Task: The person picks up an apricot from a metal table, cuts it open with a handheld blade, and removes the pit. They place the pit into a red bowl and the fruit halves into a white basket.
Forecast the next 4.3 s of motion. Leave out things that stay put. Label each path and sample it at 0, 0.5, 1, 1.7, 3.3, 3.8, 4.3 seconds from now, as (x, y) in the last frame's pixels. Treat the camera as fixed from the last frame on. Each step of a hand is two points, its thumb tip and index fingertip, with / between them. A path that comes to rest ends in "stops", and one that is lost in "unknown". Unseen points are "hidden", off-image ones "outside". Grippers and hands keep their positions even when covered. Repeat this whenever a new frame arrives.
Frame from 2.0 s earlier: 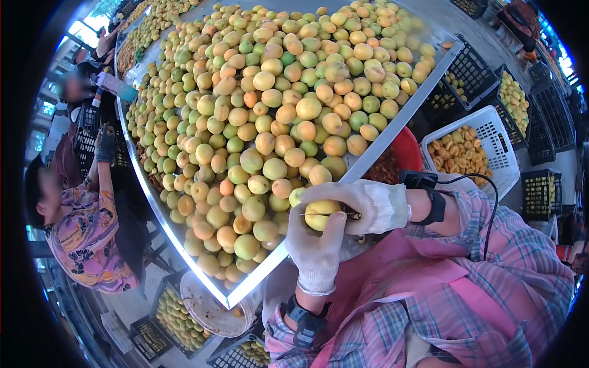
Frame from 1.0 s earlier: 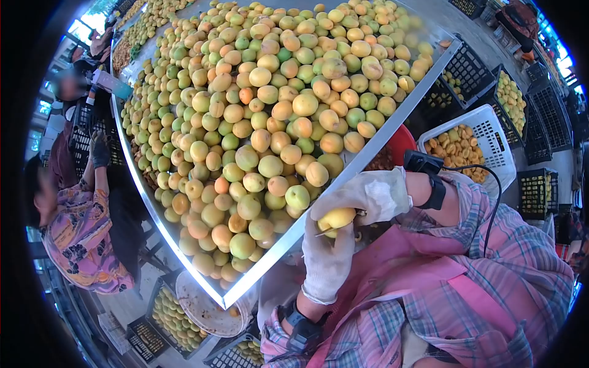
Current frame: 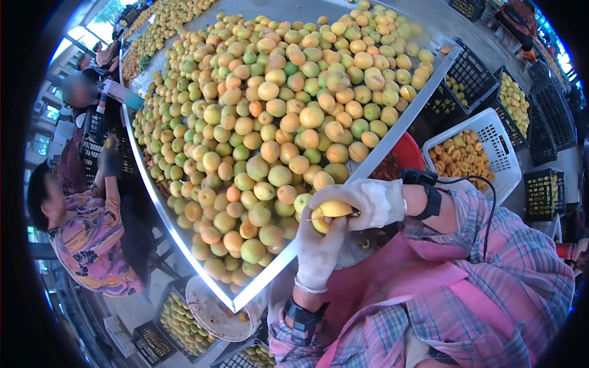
curved knife with red handle: (337, 216) (332, 206) (342, 195) (337, 201) (471, 283) (521, 275) (500, 273)
yellow apricot: (329, 214) (328, 204) (334, 195) (329, 199) (402, 298) (449, 321) (446, 322)
left hand: (340, 217)/(328, 200) (332, 206)/(321, 197) (330, 202)/(321, 191) (329, 209)/(317, 195) (416, 299)/(409, 274) (435, 301)/(429, 284) (440, 303)/(432, 302)
right hand: (347, 226)/(317, 207) (334, 213)/(317, 194) (345, 213)/(329, 192) (328, 215)/(317, 194) (462, 298)/(460, 277) (494, 313)/(491, 312) (472, 322)/(466, 321)

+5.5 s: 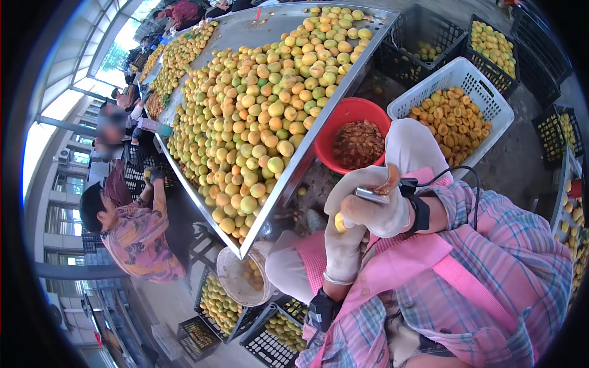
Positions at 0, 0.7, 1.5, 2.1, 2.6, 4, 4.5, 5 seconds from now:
curved knife with red handle: (387, 187) (340, 183) (351, 145) (328, 199) (376, 165) (335, 141) (330, 188) (441, 83)
yellow apricot: (341, 222) (349, 229) (357, 222) (363, 239) (351, 227) (326, 212) (337, 209) hidden
left hand: (363, 218)/(356, 212) (368, 220)/(364, 221) (359, 216)/(352, 212) (374, 240)/(358, 222) (351, 216)/(355, 212) (297, 208)/(326, 205) (313, 202)/(337, 192) (311, 195)/(328, 186)
right hand: (342, 202)/(334, 207) (324, 210)/(322, 212) (331, 164)/(330, 186) (322, 221)/(318, 222) (340, 198)/(334, 195) (332, 160)/(329, 150) (336, 206)/(329, 201) (436, 93)/(434, 87)

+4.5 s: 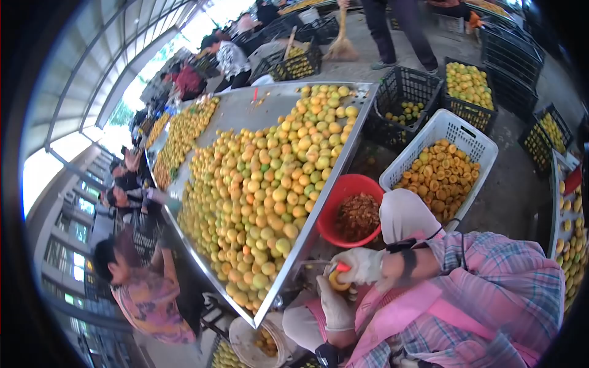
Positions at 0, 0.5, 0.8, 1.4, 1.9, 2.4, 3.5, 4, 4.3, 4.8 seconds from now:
curved knife with red handle: (331, 264) (417, 155) (360, 176) (267, 190) (267, 195) (250, 202) (271, 228) (279, 230) stops
large yellow-green apricot: (279, 194) (279, 194) (279, 194) (279, 194) (279, 194) (267, 215) (272, 238) (273, 237) (277, 236) (277, 239)
left hand: (318, 277)/(338, 266) (316, 271)/(330, 262) (293, 264)/(296, 254) (222, 249)/(225, 242) (231, 260)/(234, 253) (242, 245)/(249, 236) (260, 234)/(260, 226) (263, 229)/(265, 226) (269, 228)/(266, 224) (268, 232)/(264, 226)
right hand: (338, 279)/(331, 275) (414, 166)/(412, 160) (359, 189)/(359, 184) (270, 198)/(272, 195) (270, 198)/(272, 192) (252, 215)/(255, 212) (272, 234)/(277, 229) (282, 239)/(284, 228) (287, 242)/(286, 232) (282, 241)/(282, 230)

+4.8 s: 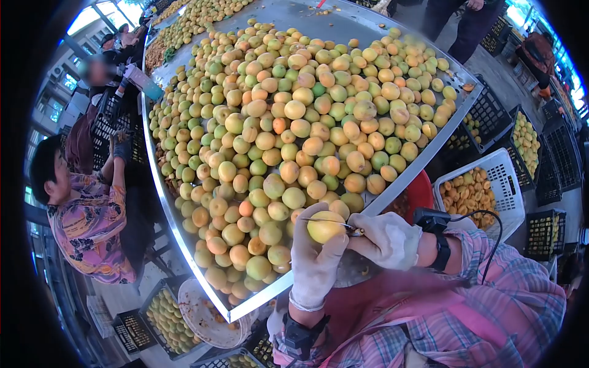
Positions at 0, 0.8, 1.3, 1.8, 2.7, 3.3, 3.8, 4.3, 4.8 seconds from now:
curved knife with red handle: (344, 225) (351, 231) (347, 231) (347, 226) (345, 230) (349, 231) (357, 240) (352, 236) (345, 229)
large yellow-green apricot: (326, 227) (331, 226) (328, 229) (329, 227) (322, 229) (330, 233) (334, 239) (332, 234) (324, 229)
left hand: (344, 234)/(324, 206) (344, 233)/(332, 206) (343, 239)/(322, 207) (343, 234)/(325, 206) (326, 238)/(328, 213) (341, 241)/(330, 217) (352, 251)/(326, 217) (342, 244)/(315, 217) (329, 236)/(309, 212)
right hand: (347, 244)/(351, 225) (344, 248)/(346, 229) (346, 248)/(345, 228) (347, 247)/(353, 228) (350, 249)/(355, 233) (351, 250)/(357, 233) (355, 253)/(358, 235) (351, 252)/(350, 233) (345, 247)/(349, 229)

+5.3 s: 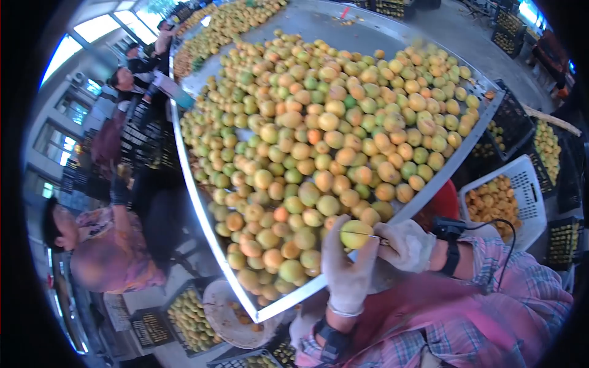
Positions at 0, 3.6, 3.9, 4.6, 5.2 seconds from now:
curved knife with red handle: (375, 238) (392, 207) (391, 204) (388, 220) (382, 202)
large yellow-green apricot: (356, 235) (373, 199) (375, 201) (371, 219) (340, 228)
left hand: (372, 240)/(347, 222) outside outside/(437, 344) (379, 225)/(374, 211) (347, 234)/(341, 212)
right hand: (377, 250)/(374, 237) (392, 224)/(387, 212) (389, 217)/(386, 210) (388, 234)/(382, 223) (391, 223)/(380, 216)

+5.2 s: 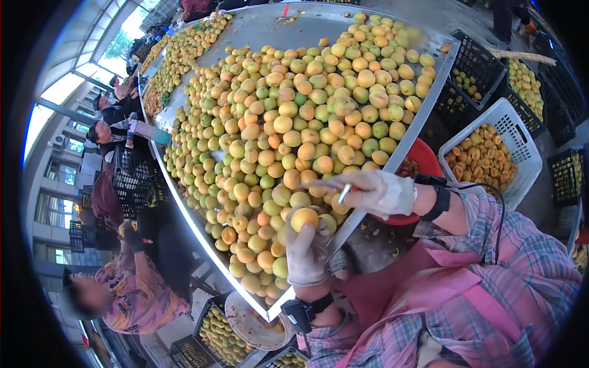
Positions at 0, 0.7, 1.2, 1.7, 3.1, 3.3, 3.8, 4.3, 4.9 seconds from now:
curved knife with red handle: (335, 187) (400, 125) (382, 130) (381, 139) (359, 190) (364, 175) (346, 196) (358, 223) (387, 174)
large yellow-green apricot: (305, 220) (344, 218) (349, 222) (356, 226) (365, 242) (367, 242) (351, 237) (353, 232) (355, 226)
left hand: (310, 224)/(304, 205) (340, 233)/(345, 206) (353, 229)/(351, 205) (358, 221)/(349, 207) (353, 230)/(363, 226) (369, 238)/(370, 229) (362, 225)/(346, 211) (355, 221)/(356, 202) (361, 220)/(352, 209)
right hand: (346, 205)/(339, 200) (361, 147)/(358, 158) (349, 154)/(350, 171) (351, 163)/(349, 185) (333, 215)/(334, 202) (348, 233)/(327, 204) (329, 207)/(318, 204) (322, 219)/(339, 221) (358, 185)/(355, 171)

